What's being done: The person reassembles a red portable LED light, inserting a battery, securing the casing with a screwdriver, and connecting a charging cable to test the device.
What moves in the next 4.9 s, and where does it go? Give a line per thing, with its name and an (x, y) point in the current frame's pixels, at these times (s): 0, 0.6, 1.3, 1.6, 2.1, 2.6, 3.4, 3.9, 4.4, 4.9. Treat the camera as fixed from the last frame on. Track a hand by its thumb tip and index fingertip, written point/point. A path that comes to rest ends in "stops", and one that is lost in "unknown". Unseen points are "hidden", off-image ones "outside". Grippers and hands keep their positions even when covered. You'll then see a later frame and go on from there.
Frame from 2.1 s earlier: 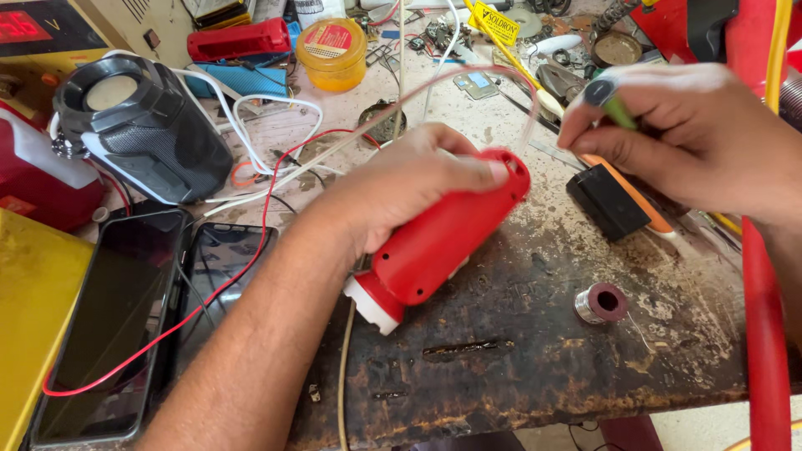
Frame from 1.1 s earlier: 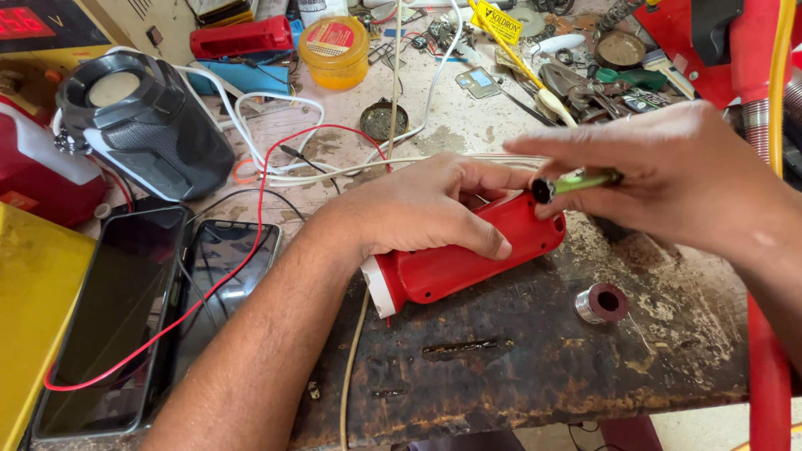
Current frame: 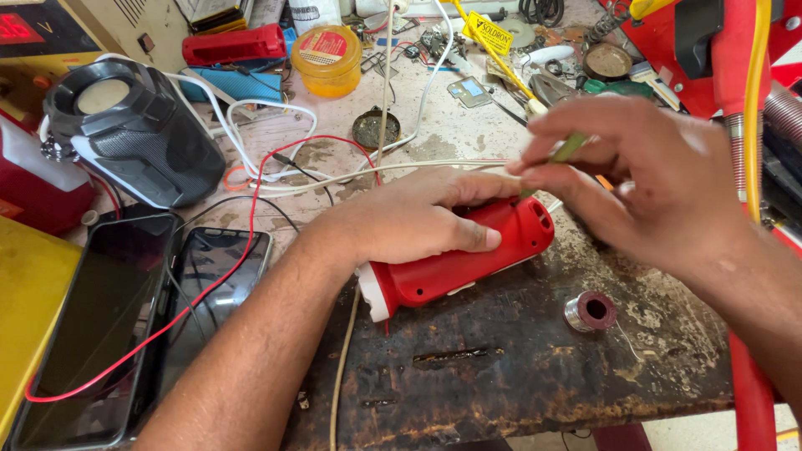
green precision screwdriver: (560, 155) (548, 143) (534, 137) (537, 140) (544, 140) (539, 157) (547, 155) (546, 158) (590, 145) (536, 162)
silver-edged smartphone: (215, 286) (215, 286) (215, 286) (215, 286) (215, 286) (215, 286) (215, 286) (215, 286) (215, 286) (233, 303)
left hand: (490, 245)/(523, 187) (498, 248)/(515, 196) (496, 249)/(513, 201) (492, 247)/(509, 201) (504, 249)/(534, 193) (494, 257)/(502, 223) (495, 251)/(495, 220) (494, 253)/(496, 221) (498, 257)/(502, 204) (286, 209)/(280, 197)
right hand: (538, 177)/(550, 124) (522, 174)/(498, 84) (508, 173)/(490, 79) (523, 186)/(500, 75) (522, 183)/(508, 83) (520, 195)/(493, 107) (538, 201)/(517, 117) (528, 201)/(511, 103) (558, 176)/(587, 63) (562, 190)/(496, 190)

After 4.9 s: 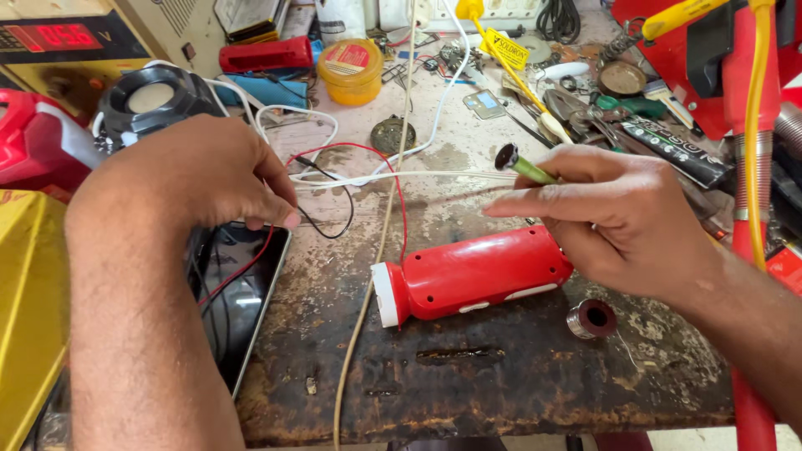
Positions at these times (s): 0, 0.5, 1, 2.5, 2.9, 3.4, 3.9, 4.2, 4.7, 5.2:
red portable LED light: (474, 272) (474, 272) (474, 272) (474, 272) (474, 272) (452, 285) (449, 284) (452, 285) (458, 287) (460, 291)
green precision screwdriver: (531, 172) (528, 153) (562, 130) (516, 180) (480, 187) (457, 187) (414, 233) (422, 233) (433, 226) (435, 221)
small metal screw: hidden hidden hidden (450, 243) (416, 253) (407, 262) hidden hidden hidden hidden
left hand: (294, 213)/(288, 201) (317, 271)/(299, 224) (441, 235)/(447, 229) (434, 252)/(436, 249) (404, 256)/(425, 248) (373, 326)/(391, 268) (374, 315)/(391, 256) (375, 321)/(397, 282) (383, 323)/(412, 287) (389, 330)/(395, 294)
right hand: (557, 200)/(493, 199) (550, 195)/(501, 186) (561, 166)/(519, 98) (487, 225)/(560, 91) (458, 232)/(503, 101) (445, 239)/(476, 101) (426, 246)/(397, 191) (417, 258)/(398, 195) (415, 256)/(376, 162) (412, 249)/(377, 159)

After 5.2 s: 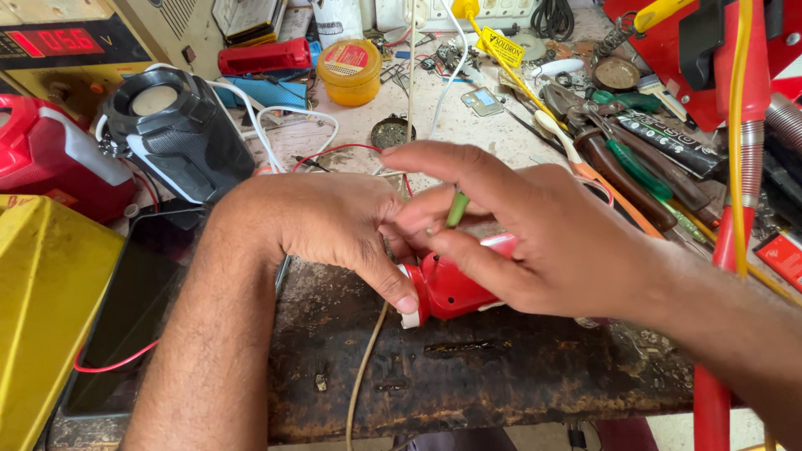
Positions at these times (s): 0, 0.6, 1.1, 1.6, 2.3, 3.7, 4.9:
red portable LED light: (476, 281) (475, 283) (473, 285) (470, 284) (469, 284) (461, 295) (495, 242)
green precision screwdriver: (456, 210) (455, 218) (458, 216) (457, 212) (450, 219) hidden (519, 337)
left hand: (406, 318)/(409, 285) (414, 322)/(416, 277) (397, 319)/(394, 276) (400, 320)/(391, 284) (400, 321)/(370, 286) (415, 327)/(404, 291) (406, 283)/(426, 224)
right hand: (432, 238)/(401, 150) (444, 246)/(408, 167) (430, 242)/(405, 160) (440, 245)/(415, 171) (446, 251)/(411, 179) (482, 256)/(476, 234) (544, 364)/(534, 330)

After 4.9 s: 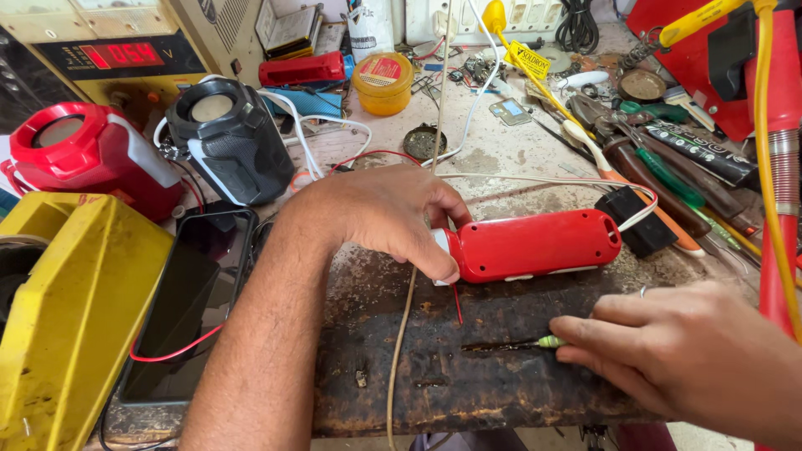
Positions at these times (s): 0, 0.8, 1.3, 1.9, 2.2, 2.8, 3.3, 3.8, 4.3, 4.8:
green precision screwdriver: (550, 341) (557, 345) (559, 344) (539, 344) (537, 347) (536, 348) (548, 325) (636, 203) (601, 96) (582, 126)
left hand: (443, 283)/(459, 228) (441, 281)/(458, 231) (440, 283)/(458, 230) (459, 281)/(462, 210) (495, 374)/(502, 349) (515, 329)/(504, 324) (511, 334)/(515, 307) (508, 239)/(509, 221) (508, 197)/(504, 191) (506, 207)/(497, 201)
right hand: (576, 368)/(565, 334) (575, 366)/(567, 335) (580, 366)/(569, 331) (558, 367)/(551, 334) (556, 369)/(548, 335) (556, 370)/(550, 332) (571, 346)/(563, 304) (635, 214)/(652, 176) (600, 76)/outside (559, 136)/(621, 38)

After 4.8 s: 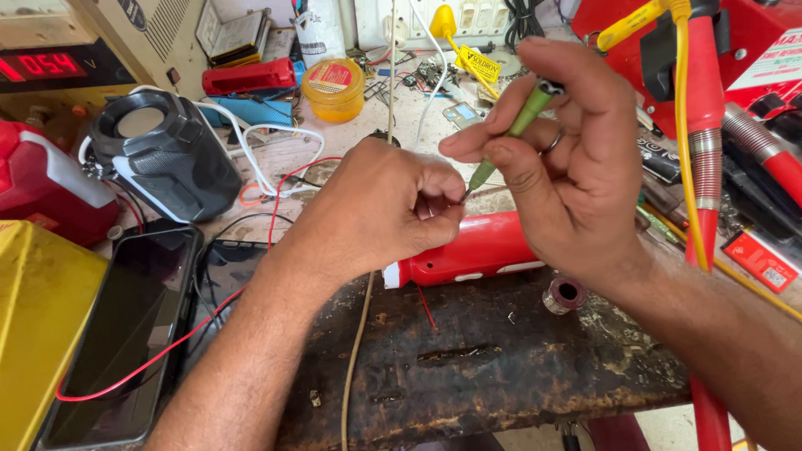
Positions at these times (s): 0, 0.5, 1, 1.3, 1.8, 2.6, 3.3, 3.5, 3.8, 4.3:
red portable LED light: (476, 249) (476, 249) (476, 249) (476, 249) (455, 261) (459, 264) (446, 263) (415, 281) (425, 278) (443, 257)
green precision screwdriver: (511, 135) (500, 148) (480, 162) (462, 187) (446, 226) (446, 241) (448, 249) (431, 276) (441, 262) (450, 248)
small metal screw: (461, 200) (447, 213) (433, 225) (425, 264) hidden hidden hidden hidden hidden hidden
left hand: (452, 216)/(444, 210) (449, 218)/(447, 200) (429, 236)/(428, 222) (401, 255)/(410, 259) (398, 261)/(419, 240) (407, 272)/(405, 241) (403, 269)/(394, 256) (416, 269)/(421, 241) (409, 270)/(417, 245) (409, 267)/(413, 254)
right hand: (492, 145)/(538, 49) (478, 166)/(508, 76) (461, 173)/(490, 58) (449, 206)/(463, 97) (425, 259)/(413, 188) (437, 270)/(386, 192) (438, 284)/(392, 219) (422, 300)/(379, 243) (432, 289)/(387, 229) (426, 288)/(398, 217)

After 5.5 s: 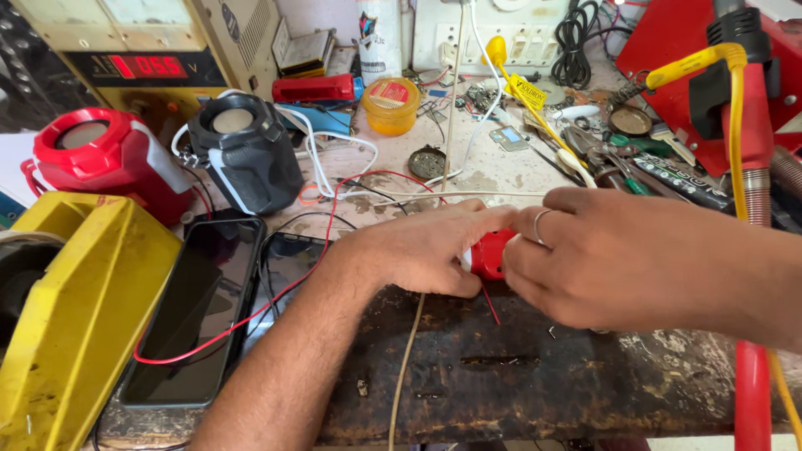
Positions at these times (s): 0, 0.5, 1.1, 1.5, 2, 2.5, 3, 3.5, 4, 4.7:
red portable LED light: (494, 254) (499, 256) (496, 248) (496, 245) (523, 229) (515, 214) (519, 202) (508, 195) (527, 192) (476, 162)
green precision screwdriver: hidden hidden hidden hidden hidden (514, 266) (510, 260) (506, 254) (598, 154) hidden
white charging cable: (495, 193) (495, 193) (495, 193) (495, 193) (495, 193) (495, 193) (495, 193) (495, 193) (495, 193) (558, 175)
left hand: (475, 293)/(528, 218) (474, 295)/(524, 222) (474, 298)/(528, 210) (475, 300)/(518, 208) (480, 293)/(524, 207) (485, 282)/(521, 189) (496, 264)/(483, 190) (507, 260)/(477, 183) (494, 251)/(495, 166) (431, 157)/(455, 136)
right hand: (570, 278)/(534, 255) (560, 279)/(534, 252) (575, 273)/(567, 256) (547, 288)/(556, 289) (563, 289)/(529, 256) (507, 279)/(512, 254) (557, 288)/(525, 246) (508, 256)/(516, 274) (599, 163)/(596, 130) (584, 155)/(581, 134)

